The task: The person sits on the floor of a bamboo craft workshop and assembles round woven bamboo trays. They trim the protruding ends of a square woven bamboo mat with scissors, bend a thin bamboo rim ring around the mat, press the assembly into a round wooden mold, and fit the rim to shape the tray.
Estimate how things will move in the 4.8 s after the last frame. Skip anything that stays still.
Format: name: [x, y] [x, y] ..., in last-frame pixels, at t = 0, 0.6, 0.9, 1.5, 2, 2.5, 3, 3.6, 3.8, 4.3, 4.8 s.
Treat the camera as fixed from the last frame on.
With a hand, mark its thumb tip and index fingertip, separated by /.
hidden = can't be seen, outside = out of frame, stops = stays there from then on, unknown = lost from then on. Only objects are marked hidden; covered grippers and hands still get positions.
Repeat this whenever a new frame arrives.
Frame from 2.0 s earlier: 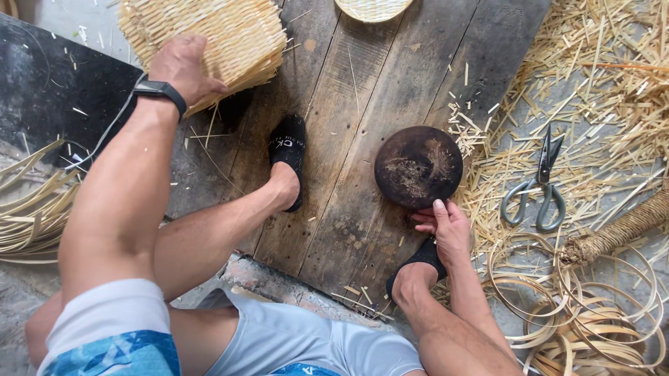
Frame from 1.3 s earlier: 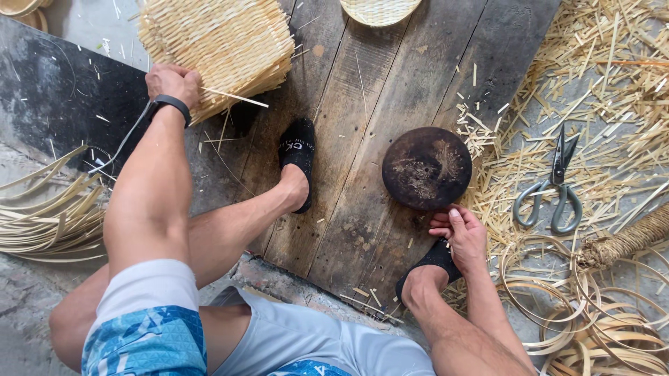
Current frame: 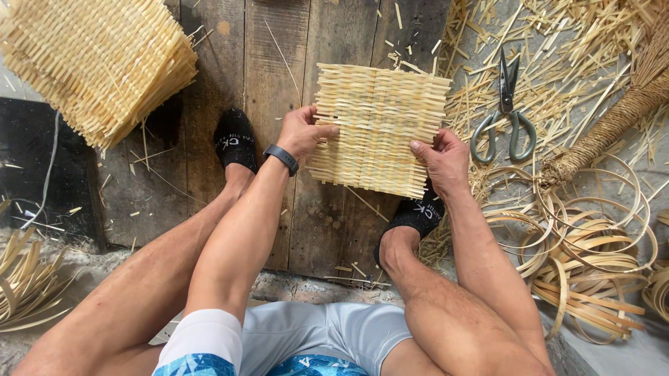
woven bamboo mat: [378, 129] [378, 132] [374, 133] [372, 128] [360, 144] stops
thin bamboo rim ring: hidden hidden hidden hidden hidden [636, 240] [613, 290] [569, 280] [556, 268] [564, 245] [553, 293]
straw broom with wrapped handle: [617, 120] [617, 120] [617, 120] [617, 120] [617, 120] [617, 120] [629, 215] [643, 231] [614, 187] outside [616, 134]
left hand: [337, 130]/[333, 113] [336, 137]/[337, 108] [334, 126]/[327, 114] [342, 134]/[335, 121] [347, 140]/[315, 113] [318, 134]/[297, 113] [350, 189]/[337, 168] [543, 240]/[547, 249] [530, 226]/[537, 234] [529, 208]/[539, 215] [487, 239]/[504, 246]
right hand: [413, 144]/[422, 137] [419, 143]/[426, 135] [414, 143]/[421, 137] [419, 143]/[428, 138] [476, 153]/[487, 146] [612, 260]/[612, 267] [577, 283]/[571, 286] [565, 314]/[569, 308] [584, 218]/[588, 217] outside [590, 284]/[617, 257]

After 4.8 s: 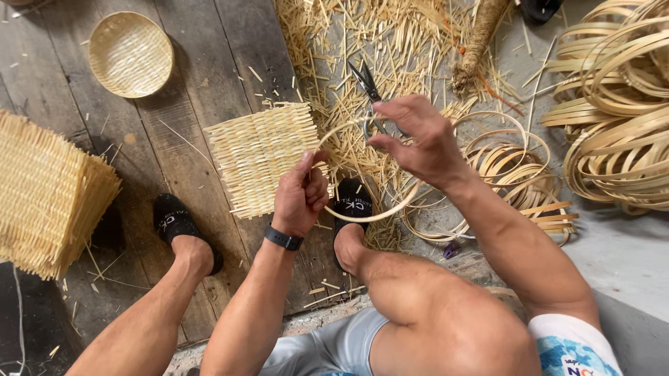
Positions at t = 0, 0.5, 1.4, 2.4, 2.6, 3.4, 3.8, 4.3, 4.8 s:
woven bamboo mat: [266, 157] [266, 157] [266, 157] [266, 157] [266, 157] [266, 157] [266, 157] [259, 147] [264, 130]
thin bamboo rim ring: [369, 169] [323, 245] [249, 201] [258, 151] [269, 152] [269, 159] [268, 155] [269, 147] [269, 147]
left hand: [304, 155]/[329, 156] [221, 234]/[267, 280] [175, 207]/[220, 212] [159, 167]/[164, 165] [193, 161]/[189, 160] [201, 171]/[198, 167] [195, 171]/[189, 168] [185, 123]/[180, 116] [188, 79]/[192, 78]
right hand: [370, 142]/[373, 112] [255, 296]/[262, 284] [252, 245]/[262, 238] [252, 143]/[254, 138] [265, 139]/[267, 134] [274, 145]/[275, 139] [260, 143]/[262, 135] [228, 160]/[221, 121] [192, 162]/[183, 126]

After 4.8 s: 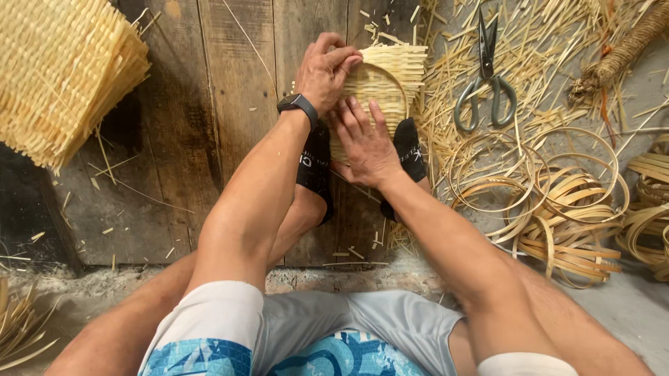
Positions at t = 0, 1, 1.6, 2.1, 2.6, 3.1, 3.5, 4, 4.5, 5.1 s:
round dark wooden mold: hidden [415, 126] [396, 127] [409, 126] [410, 127] [408, 123] [412, 123] [406, 132] [405, 126] [406, 121]
woven bamboo mat: [371, 99] [412, 130] [424, 110] [436, 139] [430, 151] [394, 74] [403, 75] [382, 82] [347, 94] [390, 65]
thin bamboo rim ring: [364, 107] hidden [363, 122] [382, 122] [384, 121] [383, 120] [388, 121] [388, 130] [389, 126] [394, 121]
large metal scissors: [486, 79] [486, 79] [498, 94] [434, 113] [447, 107] [458, 106] [455, 106] [439, 104] [452, 106] [453, 105]
left hand: [367, 47]/[367, 42] [403, 158]/[408, 150] [421, 150]/[394, 94] [431, 154]/[402, 95] [414, 164]/[426, 100] [421, 159]/[416, 91] [429, 150]/[419, 89] [397, 167]/[438, 113] [412, 161]/[431, 99] [431, 154]/[430, 90]
right hand: [326, 158]/[330, 107] [577, 170]/[576, 165] [504, 126]/[507, 119] [469, 141]/[498, 128] [490, 119]/[507, 119] [484, 115]/[509, 109] [483, 111]/[510, 109] [480, 117]/[506, 107] [490, 107]/[504, 116] [473, 119]/[508, 110]

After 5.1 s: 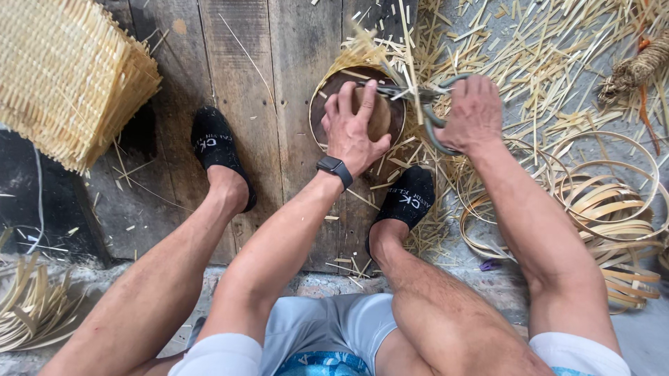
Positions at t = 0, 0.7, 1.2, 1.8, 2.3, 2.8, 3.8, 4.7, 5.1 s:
round dark wooden mold: [359, 112] [357, 109] [358, 113] [370, 116] [367, 121] [370, 110] [380, 118] [456, 126] [460, 132]
woven bamboo mat: [355, 61] [401, 88] hidden hidden hidden hidden [349, 92] outside outside
thin bamboo rim ring: [358, 113] [356, 110] [356, 114] [369, 113] [366, 118] [370, 111] [349, 93] outside outside
large metal scissors: [423, 97] [432, 98] [505, 69] [507, 49] stops
left hand: [387, 144]/[376, 81] [380, 146]/[381, 87] [374, 119]/[365, 65] [385, 61]/[378, 58] [332, 101]/[323, 100] [332, 108]/[335, 107] [303, 63]/[317, 66] [292, 45]/[311, 24] outside
right hand: [431, 110]/[462, 100] [445, 106]/[467, 99] [464, 95]/[508, 93] [403, 100]/[408, 104] [440, 110]/[441, 124] [413, 131]/[405, 136] [391, 127]/[394, 88] [493, 142]/[465, 117] [497, 144]/[475, 130]

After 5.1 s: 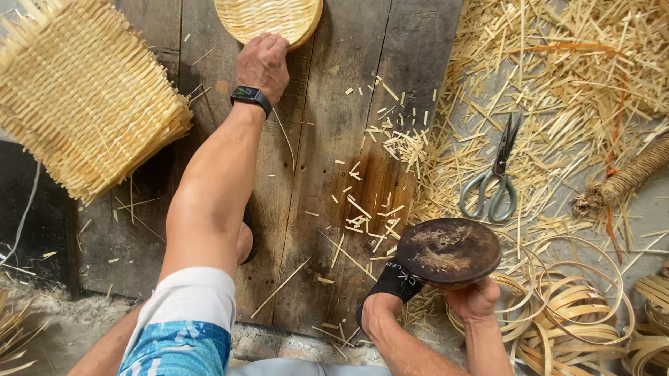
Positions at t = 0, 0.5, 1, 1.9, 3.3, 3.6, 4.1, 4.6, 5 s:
round dark wooden mold: [448, 252] [387, 196] [378, 185] hidden hidden hidden hidden hidden hidden
woven bamboo mat: [269, 10] [246, 50] [246, 50] [246, 50] [246, 50] [246, 50] [246, 50] hidden hidden
thin bamboo rim ring: [269, 10] [246, 50] [246, 50] [246, 50] [246, 50] [246, 50] [246, 50] hidden hidden
woven bamboo mat: [84, 96] [84, 96] [84, 96] [375, 207] [360, 224] stops
thin bamboo rim ring: hidden hidden hidden hidden [557, 296] [457, 374] outside [398, 348] [351, 247]
left hand: [282, 38]/[287, 34] [329, 163]/[359, 169] [177, 126]/[132, 64] [350, 266]/[365, 245] [393, 260]/[392, 266] [407, 289]/[434, 275] [370, 298]/[376, 351] [349, 245]/[374, 268] [274, 194]/[294, 210]
right hand: [479, 268]/[461, 248] [419, 221]/[399, 192] [400, 216]/[393, 218] [414, 214]/[414, 203] [626, 348]/[633, 353] outside [380, 373]/[380, 370] [402, 292]/[423, 257] [428, 256]/[411, 243]

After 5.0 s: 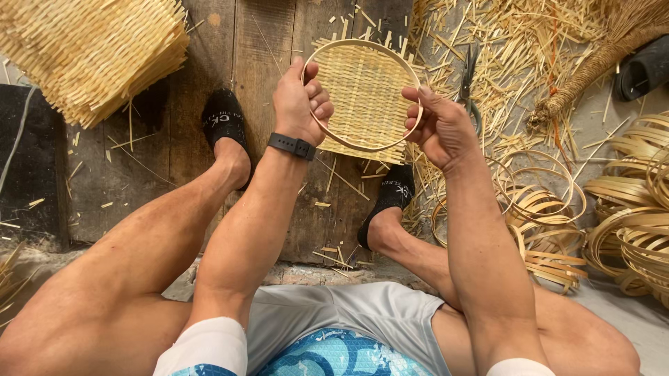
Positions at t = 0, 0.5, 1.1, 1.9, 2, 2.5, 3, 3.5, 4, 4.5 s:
woven bamboo mat: [362, 99] [362, 99] [362, 99] [362, 99] [362, 99] [362, 99] [362, 99] [374, 81] [376, 84] [363, 88]
thin bamboo rim ring: [362, 95] [373, 140] [376, 134] [361, 103] [358, 103] [356, 103] [359, 104] [368, 94] [368, 94] [361, 94]
left hand: [296, 58]/[314, 69] [345, 74]/[351, 102] [338, 76]/[333, 105] [321, 93]/[317, 87] [318, 95]/[316, 87] [318, 93]/[314, 87] [320, 96]/[316, 90] [377, 55]/[380, 44] [376, 53]/[376, 47] [378, 41]/[379, 44]
right hand: [422, 88]/[407, 94] [428, 87]/[407, 104] [433, 90]/[433, 115] [400, 106]/[402, 101] [399, 106]/[401, 103] [394, 104]/[398, 100] [397, 104]/[399, 102] [325, 144]/[339, 90] [326, 137]/[339, 96] [379, 48]/[380, 60]

